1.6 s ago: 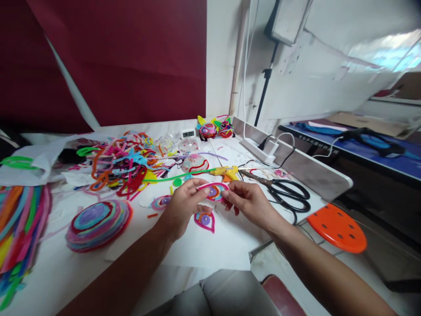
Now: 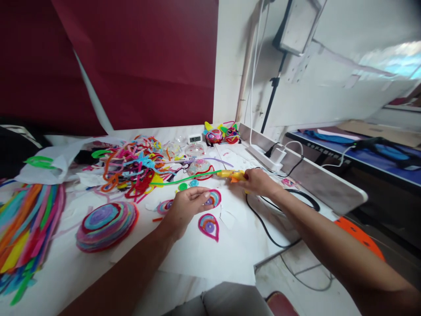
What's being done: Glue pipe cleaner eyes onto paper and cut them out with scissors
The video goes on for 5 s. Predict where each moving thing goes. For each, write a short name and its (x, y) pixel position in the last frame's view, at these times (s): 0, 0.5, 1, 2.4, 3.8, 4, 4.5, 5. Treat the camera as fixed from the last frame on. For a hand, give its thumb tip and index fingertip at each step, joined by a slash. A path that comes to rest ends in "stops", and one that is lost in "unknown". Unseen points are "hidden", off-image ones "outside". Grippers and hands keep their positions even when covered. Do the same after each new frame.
pink-rimmed pipe cleaner eye: (212, 198) (212, 198) (216, 196) (222, 200) stops
yellow hot glue gun: (234, 176) (254, 145) (274, 157) (273, 200) (271, 211) (270, 211) (269, 215) (269, 216)
left hand: (215, 193)/(211, 193) (216, 192)/(211, 193) (218, 192)/(211, 188) (217, 200)/(216, 198) (219, 201)/(217, 195) stops
right hand: (237, 182)/(244, 182) (260, 158)/(263, 161) (278, 174)/(272, 170) (267, 215)/(266, 213) (272, 223)/(268, 207) (271, 221)/(267, 207) (268, 223)/(264, 208) (273, 223)/(266, 209)

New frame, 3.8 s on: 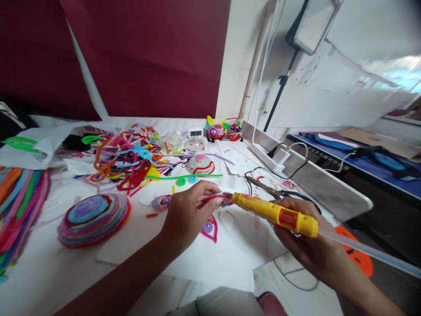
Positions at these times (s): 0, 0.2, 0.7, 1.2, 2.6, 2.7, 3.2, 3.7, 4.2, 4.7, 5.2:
yellow hot glue gun: (278, 215) (277, 215) (276, 219) (275, 220) (277, 226) (275, 226) (277, 226) (282, 228) (277, 228) (277, 228) (281, 229)
right hand: (276, 227)/(274, 210) (276, 225)/(273, 210) (273, 227)/(269, 211) (278, 227)/(271, 212) (280, 234)/(270, 216) (279, 234)/(269, 217) (281, 231)/(271, 216) (281, 231)/(275, 217) (283, 232)/(274, 216) (281, 231)/(274, 216) (286, 233)/(277, 220)

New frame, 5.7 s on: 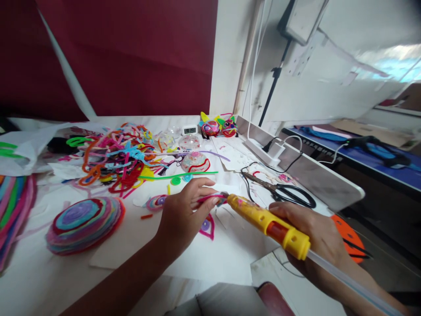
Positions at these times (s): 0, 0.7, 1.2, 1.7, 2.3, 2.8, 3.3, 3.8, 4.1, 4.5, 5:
pink-rimmed pipe cleaner eye: (218, 199) (219, 198) (219, 198) (218, 197) (216, 196) (211, 192) (209, 189) (208, 192) (211, 193) (210, 193) (205, 191)
yellow hot glue gun: (270, 225) (275, 225) (279, 226) (283, 217) (284, 190) (259, 169) (240, 176) (231, 182) (230, 183) (229, 185) (226, 190)
left hand: (215, 199)/(213, 186) (216, 198)/(214, 186) (217, 198)/(212, 185) (218, 196)/(212, 187) (215, 194)/(209, 187) (211, 188)/(203, 182) (208, 186)/(200, 180) (209, 184)/(201, 180) (212, 187)/(204, 182) (211, 188)/(204, 183) (206, 183)/(203, 180)
right hand: (276, 228)/(268, 217) (282, 227)/(271, 218) (279, 229)/(272, 216) (277, 227)/(278, 209) (277, 211)/(273, 206) (257, 177)/(265, 183) (241, 183)/(247, 188) (235, 186)/(242, 188) (222, 189)/(220, 191) (215, 188)/(217, 191) (210, 181)/(215, 185)

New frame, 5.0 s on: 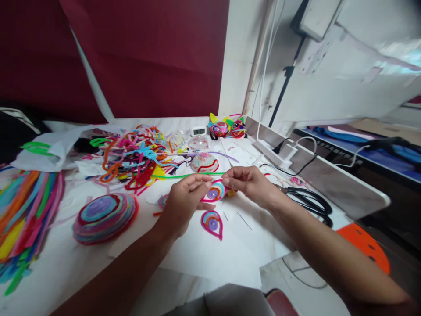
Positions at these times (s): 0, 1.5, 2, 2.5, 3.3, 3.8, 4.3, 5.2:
pink-rimmed pipe cleaner eye: (214, 191) (218, 202) (219, 193) (217, 192) (219, 186) (226, 178) (229, 173) (220, 204)
left hand: (215, 183)/(212, 180) (218, 192)/(214, 192) (218, 191)/(214, 195) (220, 190)/(213, 194) (217, 191)/(212, 196) (214, 188)/(211, 197) (213, 223)/(216, 215) (167, 202)/(168, 202)
right hand: (220, 181)/(224, 186) (221, 191)/(222, 191) (222, 183)/(226, 185) (222, 183)/(223, 182) (224, 179)/(226, 174) (233, 173)/(235, 166) (239, 168)/(239, 161) (225, 197)/(226, 186)

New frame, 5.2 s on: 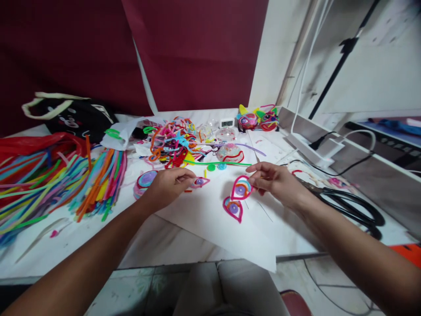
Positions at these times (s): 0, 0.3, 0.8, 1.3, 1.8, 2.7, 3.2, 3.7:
pink-rimmed pipe cleaner eye: (241, 189) (216, 204) (205, 204) (182, 207) stops
yellow hot glue gun: (257, 179) (257, 179) (257, 179) (257, 179) (257, 179) (257, 179) (266, 177) (260, 163)
left hand: (196, 180)/(196, 181) (219, 184)/(220, 191) (210, 190)/(205, 194) (186, 192)/(181, 198) (199, 218)/(205, 209) (249, 249)/(254, 253) (253, 250)/(257, 253) (246, 248)/(253, 253)
right hand: (247, 183)/(248, 173) (224, 195)/(221, 179) (220, 193)/(219, 181) (291, 199)/(287, 194) (304, 206)/(298, 200) (328, 205)/(319, 197) (277, 184)/(277, 181) (268, 170)/(268, 165)

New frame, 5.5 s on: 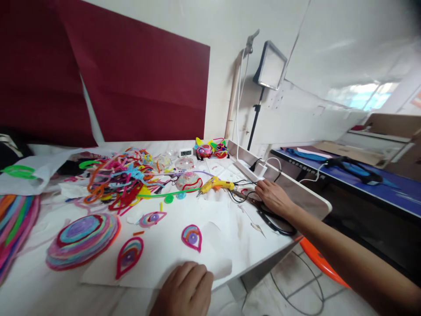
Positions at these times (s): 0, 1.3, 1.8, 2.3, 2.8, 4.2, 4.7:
pink-rimmed pipe cleaner eye: (130, 256) (130, 256) (130, 256) (130, 256) (130, 256) (121, 257) (120, 257)
large black-handled scissors: (266, 213) (277, 211) (272, 238) (266, 270) (259, 306) hidden hidden
white paper sheet: (164, 246) (164, 246) (164, 246) (172, 259) (170, 270) (156, 293) (151, 296)
pink-rimmed pipe cleaner eye: (192, 237) (192, 237) (192, 237) (192, 237) (192, 259) (172, 286) (171, 287)
left hand: (206, 282)/(211, 288) (210, 283)/(215, 280) (212, 286)/(216, 281) outside/(214, 298) outside outside outside
right hand: (255, 196)/(256, 193) (302, 215)/(289, 198) unknown

